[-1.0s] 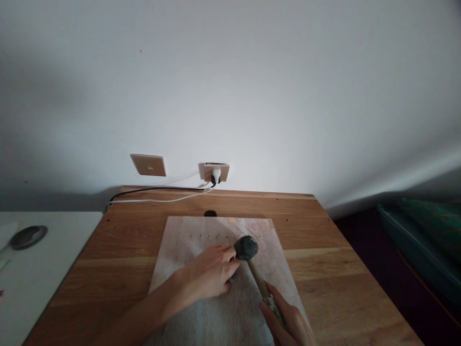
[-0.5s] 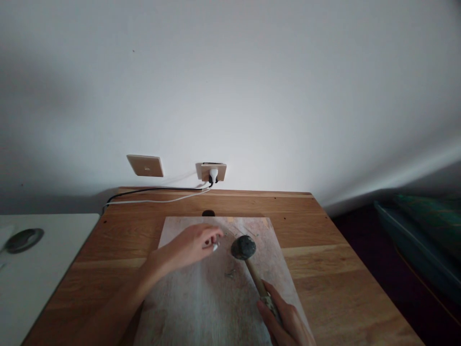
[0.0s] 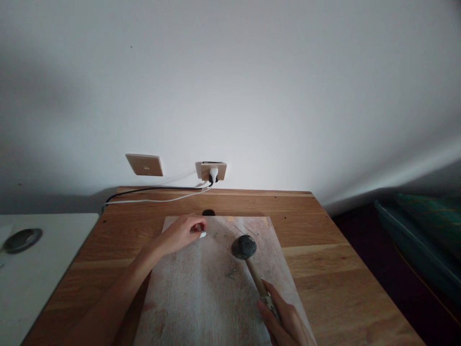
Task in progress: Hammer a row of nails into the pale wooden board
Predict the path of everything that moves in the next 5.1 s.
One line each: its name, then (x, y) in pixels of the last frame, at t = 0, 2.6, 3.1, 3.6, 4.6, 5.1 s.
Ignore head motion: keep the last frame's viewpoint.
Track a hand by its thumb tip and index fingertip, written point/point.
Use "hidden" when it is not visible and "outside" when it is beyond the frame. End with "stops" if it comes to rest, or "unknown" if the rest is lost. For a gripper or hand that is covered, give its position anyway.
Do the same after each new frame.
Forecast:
black rubber mallet: (254, 274) (227, 257) (230, 259) (261, 275) (256, 275) (255, 274)
left hand: (201, 233)/(204, 234) (199, 235)/(214, 224) (199, 236)/(213, 225) (230, 281)/(232, 279) (192, 232)/(199, 231) (193, 234)/(197, 236)
right hand: (263, 299)/(261, 282) (231, 276)/(231, 262) (231, 277)/(231, 264) (263, 299)/(260, 284) (250, 278)/(247, 271) unknown

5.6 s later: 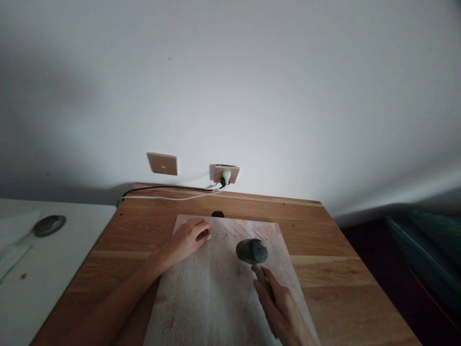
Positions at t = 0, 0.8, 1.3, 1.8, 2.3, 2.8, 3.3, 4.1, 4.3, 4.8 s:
black rubber mallet: (261, 277) (230, 255) (230, 256) (248, 264) (264, 271) (270, 279) (270, 280) (261, 280) (241, 267) (220, 252)
left hand: (202, 235)/(208, 237) (202, 237)/(213, 223) (201, 235)/(213, 222) (200, 235)/(213, 223) (211, 246)/(217, 237) (245, 279)/(244, 282) (193, 232)/(200, 229) (194, 235)/(199, 237) (192, 236)/(200, 232) (192, 237)/(200, 222)
right hand: (255, 276)/(250, 272) (222, 255)/(218, 252) (220, 255)/(215, 249) unknown

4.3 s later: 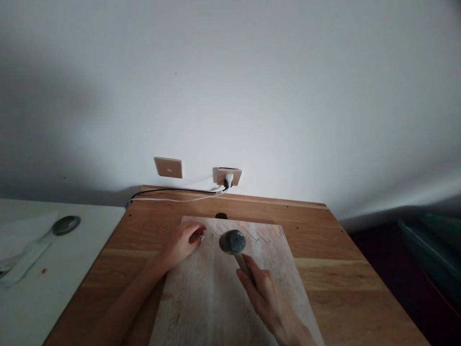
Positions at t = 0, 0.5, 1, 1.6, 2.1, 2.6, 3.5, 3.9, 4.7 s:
black rubber mallet: (245, 268) (221, 253) (221, 254) (278, 282) (263, 306) (371, 293) stops
pale wooden board: (234, 283) (234, 283) (234, 283) (234, 283) (234, 283) (235, 291) (269, 290) (339, 293) (349, 285)
small metal nail: (204, 234) (201, 234) (201, 234) (299, 235) stops
left hand: (197, 236)/(205, 233) (196, 238)/(205, 223) (197, 237)/(205, 222) (196, 238)/(205, 226) (197, 234)/(202, 225) (169, 265)/(172, 254) (205, 286)/(207, 276) (275, 291)/(277, 284) (251, 274)/(252, 277)
right hand: (239, 269)/(233, 264) (216, 253)/(213, 251) (216, 254)/(212, 255) (274, 275)/(268, 268) (265, 285)/(256, 280) (296, 319)/(288, 305) (341, 342)/(326, 312) (393, 306)/(387, 296) (269, 277)/(261, 271)

